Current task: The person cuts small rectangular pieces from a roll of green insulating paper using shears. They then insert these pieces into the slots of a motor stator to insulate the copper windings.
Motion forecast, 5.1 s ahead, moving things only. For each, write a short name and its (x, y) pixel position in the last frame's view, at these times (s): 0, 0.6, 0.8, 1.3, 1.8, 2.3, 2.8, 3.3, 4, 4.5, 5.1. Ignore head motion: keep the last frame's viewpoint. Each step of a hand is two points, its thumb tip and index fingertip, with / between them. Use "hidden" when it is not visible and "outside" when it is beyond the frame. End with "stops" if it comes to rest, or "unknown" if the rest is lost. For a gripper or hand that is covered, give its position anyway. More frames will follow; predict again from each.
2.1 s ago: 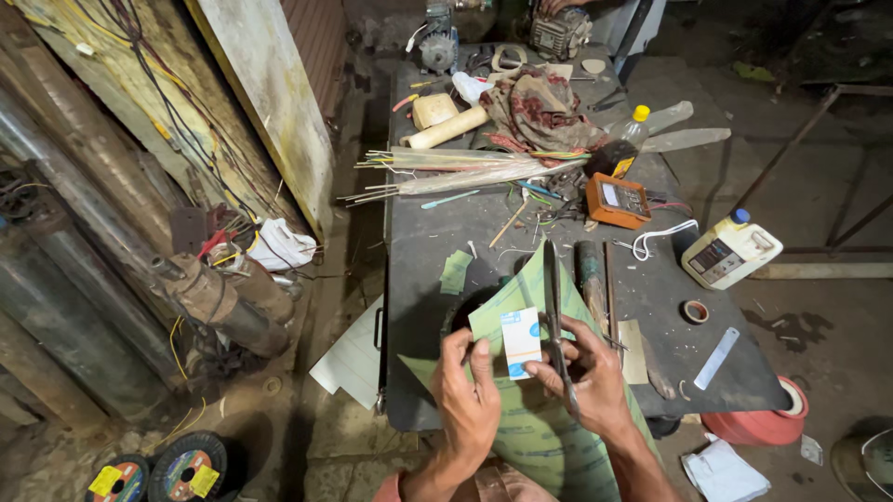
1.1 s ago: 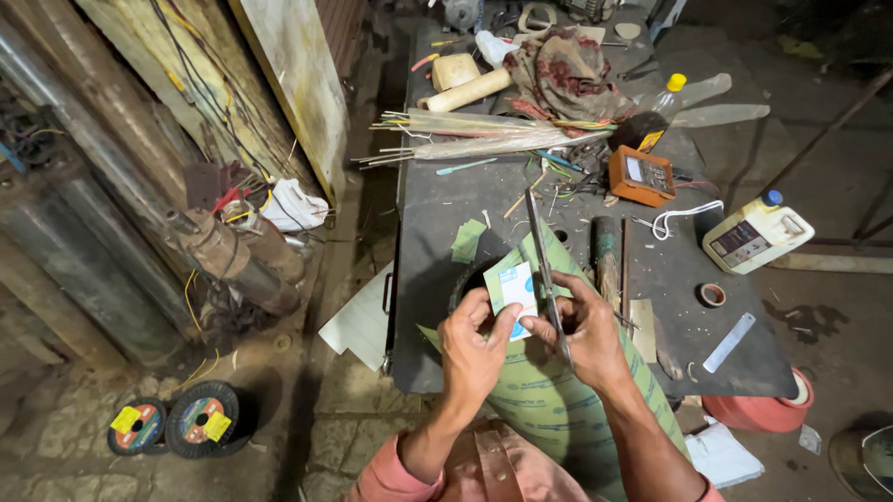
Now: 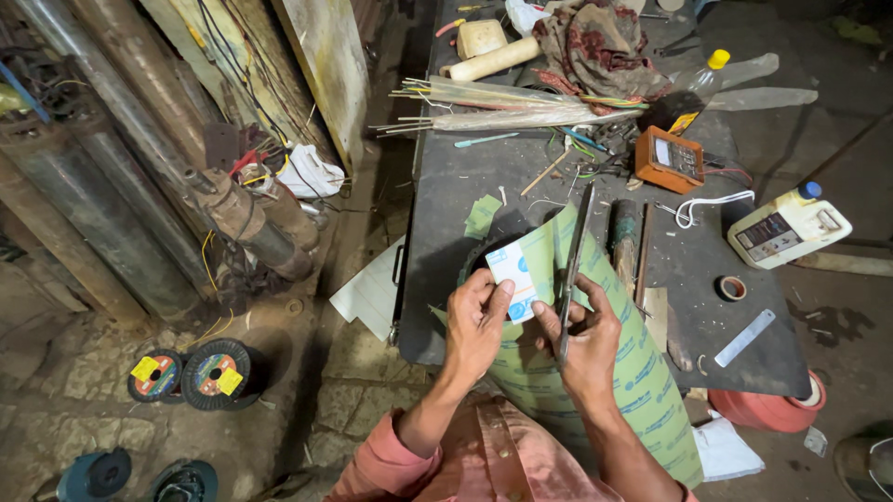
large metal shears: (569, 286) (569, 287) (569, 287) (570, 285) (571, 289) (561, 379) (543, 350) (542, 339) (540, 340) (536, 325) (535, 317)
roll of green insulating paper: (614, 363) (617, 365) (617, 366) (617, 366) (618, 365) (582, 317) (582, 310) (583, 308) (583, 307) (584, 300) (587, 298)
white and blue template card: (513, 282) (513, 283) (513, 284) (513, 284) (514, 286) (486, 268) (481, 266) (483, 267) (484, 265) (493, 271) (495, 270)
left hand: (511, 284)/(516, 281) (511, 286)/(514, 286) (510, 284)/(515, 286) (511, 288)/(515, 285) (512, 288)/(513, 288) (480, 271)/(485, 268) (476, 268)/(480, 261) (479, 267)/(486, 264) (480, 267)/(486, 263) (490, 273)/(494, 270) (492, 272)/(498, 272)
right hand: (535, 307)/(563, 277) (535, 309)/(564, 278) (533, 310)/(564, 279) (533, 310)/(566, 279) (538, 313)/(567, 281) (573, 437)/(563, 383) (544, 397)/(540, 348) (539, 384)/(539, 335) (536, 390)/(537, 335) (545, 377)/(543, 324) (540, 369)/(544, 316)

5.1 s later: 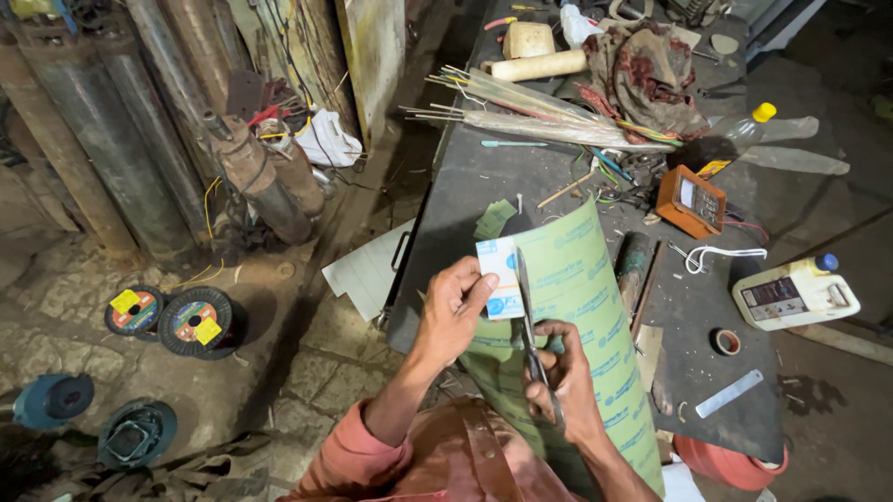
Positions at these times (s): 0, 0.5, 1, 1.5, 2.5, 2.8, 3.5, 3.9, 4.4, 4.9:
large metal shears: (529, 332) (527, 320) (545, 285) (564, 300) (559, 321) (543, 342) (509, 370) (473, 314) (470, 301) (513, 339)
roll of green insulating paper: (586, 323) (594, 335) (605, 367) (601, 387) (562, 401) (544, 422) (520, 430) (475, 388) (454, 379) (465, 370)
white and blue template card: (500, 278) (505, 280) (508, 287) (522, 290) (517, 296) (504, 312) (484, 326) (458, 269) (460, 259) (496, 295)
small green paper rectangle: hidden hidden (483, 273) (493, 218) (494, 233) stops
left hand: (496, 279)/(502, 279) (501, 281)/(508, 282) (501, 288)/(492, 292) (487, 194)/(471, 178) (503, 290)/(517, 282) (501, 296)/(513, 282) (484, 312)/(507, 312) (475, 256)/(503, 252) (490, 242)/(509, 251) (496, 267)/(496, 267)
right hand: (525, 386)/(537, 332) (503, 357)/(534, 318) (512, 310)/(532, 280) (526, 316)/(555, 285) (511, 322)/(555, 307) (493, 336)/(540, 328) (463, 350)/(521, 349) (431, 288)/(492, 303) (432, 277)/(488, 299) (471, 314)/(530, 326)

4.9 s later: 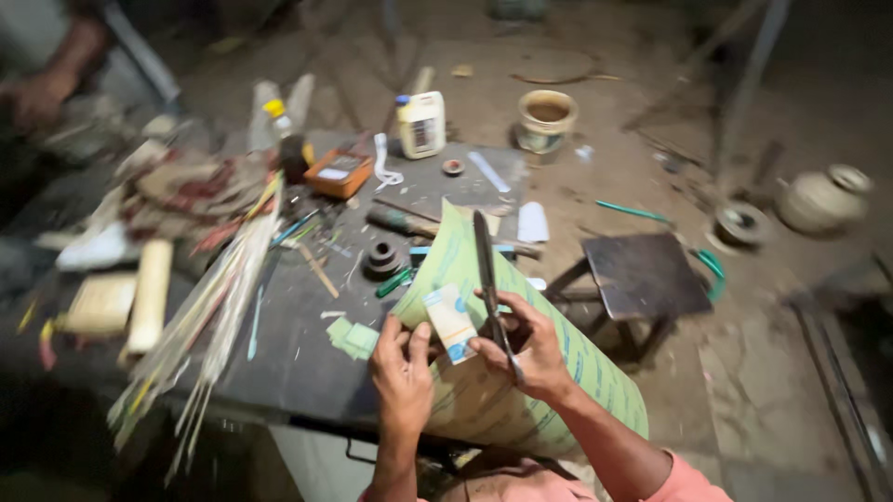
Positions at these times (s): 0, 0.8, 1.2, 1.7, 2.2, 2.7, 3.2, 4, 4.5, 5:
large metal shears: (493, 307) (495, 257) (480, 262) (475, 260) (484, 239) (487, 240) (497, 237) (499, 271) (518, 239) (518, 239)
roll of green insulating paper: (523, 349) (513, 334) (498, 333) (508, 325) (526, 290) (541, 300) (548, 315) (543, 328) (555, 310) (556, 310)
white and blue template card: (452, 323) (466, 284) (454, 291) (454, 293) (479, 282) (487, 284) (493, 277) (496, 305) (513, 264) (511, 265)
left hand: (425, 325)/(421, 326) (440, 277)/(434, 287) (427, 296)/(403, 296) (439, 303)/(414, 305) (463, 291)/(449, 290) (482, 309)/(474, 316) (508, 310)/(469, 311) (500, 348)/(492, 318) (539, 311)/(531, 276) (545, 345)/(532, 305)
right hand: (472, 346)/(478, 293) (487, 295)/(477, 250) (478, 301)/(466, 260) (481, 298)/(459, 257) (507, 277)/(471, 246) (515, 275)/(474, 253) (521, 272)/(481, 247) (524, 308)/(495, 288) (536, 275)/(518, 259) (534, 274)/(518, 257)

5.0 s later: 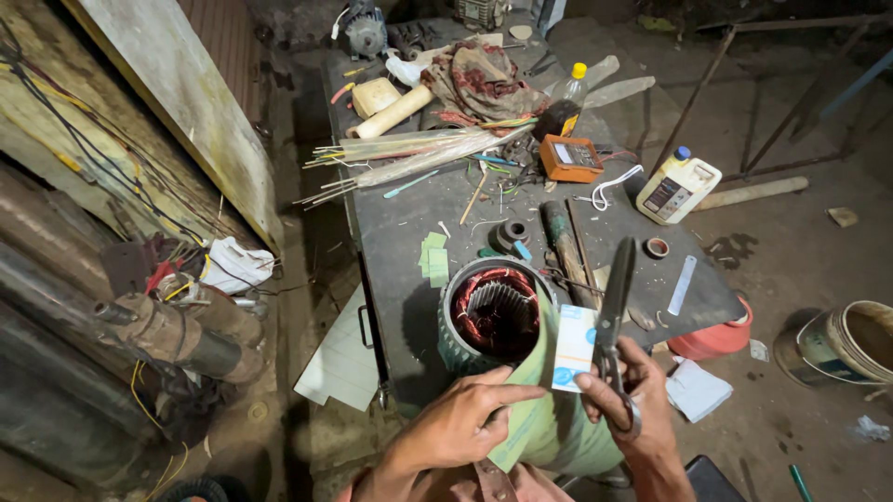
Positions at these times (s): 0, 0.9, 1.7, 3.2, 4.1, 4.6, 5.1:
large metal shears: (606, 342) (678, 360) (605, 335) (578, 341) (600, 338) (550, 361) (640, 396)
roll of green insulating paper: (551, 418) (579, 396) (534, 390) (525, 375) (525, 367) (546, 364) (570, 375)
white and blue template card: (573, 349) (638, 363) (571, 340) (551, 353) (570, 346) (518, 374) (644, 301)
left hand: (503, 418)/(538, 387) (558, 374)/(611, 343) (493, 401)/(507, 371) (497, 393)/(513, 360) (488, 389)/(506, 349) (512, 377)/(503, 381) (642, 294)/(652, 282)
right hand: (578, 377)/(588, 353) (639, 391)/(650, 367) (576, 371)/(586, 340) (558, 374)/(563, 351) (575, 372)/(586, 352) (527, 399)/(542, 354) (603, 420)/(627, 376)

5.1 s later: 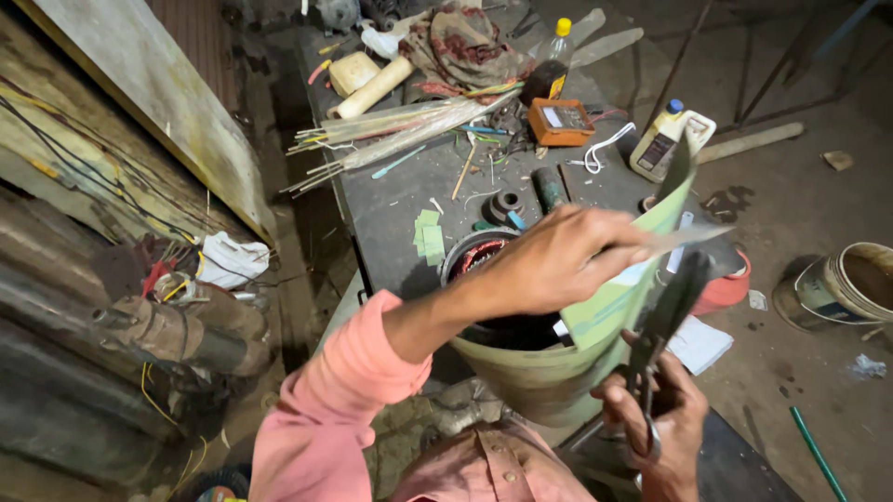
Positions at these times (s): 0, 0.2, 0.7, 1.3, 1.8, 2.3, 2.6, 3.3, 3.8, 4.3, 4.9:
large metal shears: (643, 356) (642, 372) (508, 342) (463, 368) (454, 388) (457, 384) (458, 388) (460, 395) (460, 394) (464, 381) (468, 407)
roll of green insulating paper: (572, 342) (581, 307) (543, 309) (534, 315) (537, 322) (554, 346) (557, 349) (557, 351) (558, 350) (560, 351) (545, 346)
white and blue template card: (642, 262) (669, 173) (453, 192) (436, 227) (424, 248) (424, 293) (422, 300) (423, 309) (422, 309) (423, 316) (414, 299)
left hand: (640, 255)/(650, 243) (662, 166)/(670, 148) (449, 202)/(446, 205) (433, 227)/(428, 235) (421, 249)/(419, 257) (421, 296)/(424, 300) (418, 304)/(431, 298) (420, 314)/(431, 311) (418, 316)/(429, 314) (420, 321)/(430, 321) (411, 309)/(425, 310)
right hand: (608, 382)/(629, 338) (609, 400)/(630, 347) (512, 371)/(490, 340) (497, 394)/(446, 368) (469, 431)/(439, 389) (454, 409)/(442, 373) (449, 416)/(445, 381) (446, 422)/(452, 391) (442, 421)/(451, 393) (447, 412)/(455, 378) (482, 451)/(453, 418)

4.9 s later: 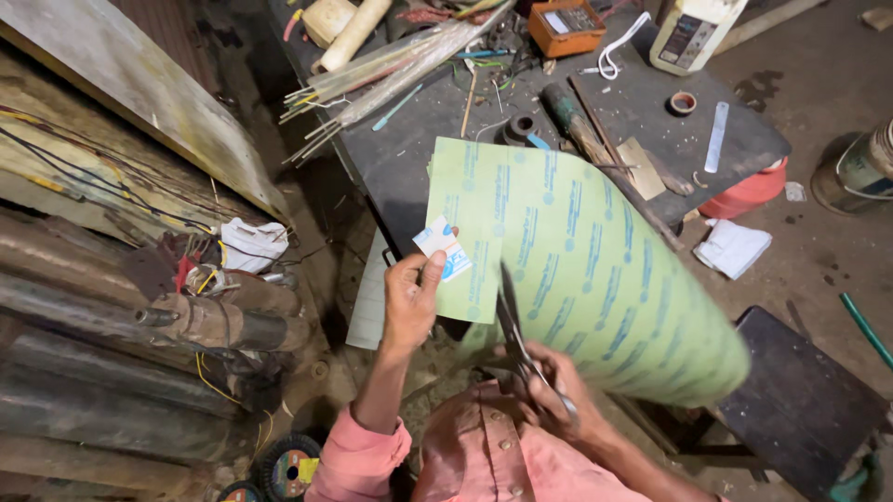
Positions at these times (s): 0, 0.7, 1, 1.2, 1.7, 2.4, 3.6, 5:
large metal shears: (515, 344) (589, 203) (586, 183) (592, 176) (731, 197) (603, 182) (527, 191) (551, 195)
roll of green insulating paper: (586, 272) (562, 289) (575, 286) (583, 292) (586, 302) (539, 298) (554, 284) (542, 257)
white and blue template card: (442, 248) (542, 252) (546, 255) (563, 260) (652, 283) (558, 242) (521, 248) (500, 213)
left hand: (441, 258)/(455, 258) (530, 270)/(527, 263) (532, 305)/(523, 270) (527, 313)/(527, 267) (577, 299)/(579, 284) (555, 199)/(554, 163) (522, 250)/(513, 240) (506, 215)/(495, 196)
right hand: (538, 384)/(501, 358) (551, 247)/(567, 187) (562, 244)/(560, 191) (575, 244)/(564, 189) (677, 268)/(682, 196) (568, 233)/(583, 164) (520, 237)/(509, 183) (527, 233)/(541, 192)

